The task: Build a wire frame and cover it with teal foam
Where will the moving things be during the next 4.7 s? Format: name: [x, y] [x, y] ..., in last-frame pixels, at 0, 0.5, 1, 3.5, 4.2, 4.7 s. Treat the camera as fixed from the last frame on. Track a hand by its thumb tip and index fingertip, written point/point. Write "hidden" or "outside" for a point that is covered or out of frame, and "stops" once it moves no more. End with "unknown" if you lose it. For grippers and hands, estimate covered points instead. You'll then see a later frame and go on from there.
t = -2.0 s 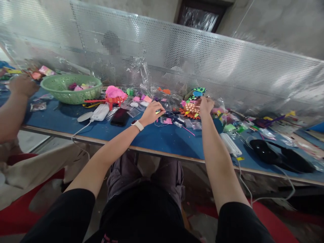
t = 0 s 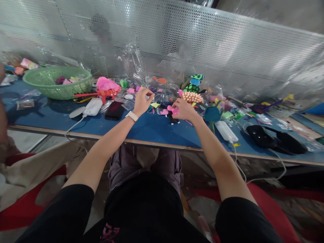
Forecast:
pink foam fish: [173, 110] [177, 106] hidden [192, 109] [199, 105] [201, 108]
round wire frame: [149, 106] [150, 106] [150, 106] [146, 104] [154, 104] [157, 112]
left hand: [154, 93]/[151, 98] [154, 94]/[151, 98] [154, 93]/[151, 98] [147, 87]/[146, 91] [153, 91]/[150, 95] [159, 99]/[157, 100]
right hand: [173, 116]/[173, 110] [175, 111]/[178, 109] [191, 88]/[202, 84] [190, 113]/[192, 108] [202, 107]/[199, 104] [163, 98]/[164, 99]

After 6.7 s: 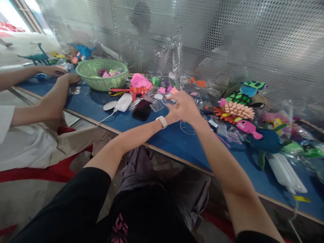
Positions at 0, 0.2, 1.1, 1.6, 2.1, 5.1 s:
round wire frame: [188, 126] [187, 119] [186, 121] [187, 123] stops
left hand: [191, 107]/[192, 112] [190, 104]/[190, 104] [188, 106]/[189, 106] [188, 107]/[191, 108] [183, 109]/[185, 111] unknown
right hand: [168, 104]/[166, 102] [196, 103]/[197, 103] [190, 104]/[192, 109] [189, 105]/[191, 110] [185, 105]/[188, 112] [184, 109]/[188, 112]

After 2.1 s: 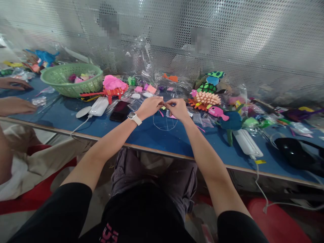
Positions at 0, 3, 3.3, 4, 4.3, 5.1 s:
right hand: [159, 101]/[164, 107] [160, 105]/[164, 107] [162, 104]/[165, 106] [162, 113]/[165, 113] [165, 113]/[166, 114] [163, 115]/[166, 118]

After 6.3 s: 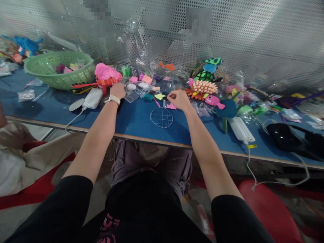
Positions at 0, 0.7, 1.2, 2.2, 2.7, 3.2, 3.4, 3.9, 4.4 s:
dark blue pliers: hidden hidden hidden [174, 93] [176, 79] [173, 84] [169, 92] [167, 80] hidden
thin straight wire: hidden hidden [115, 55] [146, 74] [165, 66] [162, 77] [162, 75] [159, 85] [162, 85]
right hand: [169, 98]/[167, 100] [167, 97]/[166, 99] [172, 97]/[170, 98] [174, 97]/[176, 98] [174, 92]/[172, 89] [170, 89]/[172, 94] [166, 92]/[169, 97] [167, 82]/[163, 89] unknown

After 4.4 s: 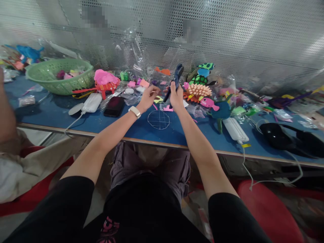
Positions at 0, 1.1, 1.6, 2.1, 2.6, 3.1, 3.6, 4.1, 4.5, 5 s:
dark blue pliers: hidden [161, 93] [160, 91] [160, 91] [160, 91] [160, 91] [161, 94] [156, 98] stops
thin straight wire: [159, 89] [160, 76] [159, 84] [159, 84] [158, 85] [155, 88] stops
left hand: [158, 91]/[158, 92] [155, 87]/[152, 90] [155, 90]/[153, 92] [155, 91]/[153, 92] [156, 90]/[152, 93] [156, 90]/[152, 93] [150, 88]/[149, 89] [153, 93]/[153, 88] [155, 92]/[152, 91] [154, 90]/[151, 89]

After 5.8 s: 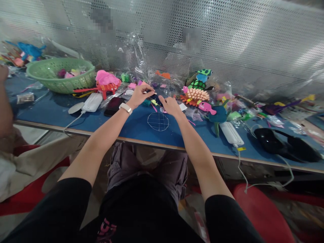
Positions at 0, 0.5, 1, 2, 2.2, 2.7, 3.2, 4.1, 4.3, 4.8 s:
dark blue pliers: [157, 99] [159, 99] [165, 94] hidden hidden hidden hidden hidden hidden hidden
thin straight wire: [154, 92] [153, 91] [150, 85] [153, 94] [163, 90] [157, 96] [157, 96] [163, 84] [162, 85] [163, 94]
left hand: [155, 93]/[152, 92] [157, 90]/[153, 91] [149, 82]/[148, 86] [154, 90]/[151, 92] [156, 97]/[154, 98] [156, 91]/[153, 91] [158, 100]/[154, 99] [154, 95]/[152, 93] [148, 96]/[148, 92] [150, 101]/[150, 101]
right hand: [157, 94]/[163, 110] [157, 94]/[162, 109] [161, 95]/[168, 96] [159, 90]/[162, 96] [156, 94]/[159, 96] [159, 89]/[161, 96] [155, 95]/[157, 97] [156, 94]/[156, 96] [157, 96]/[157, 98] [165, 99]/[164, 101]

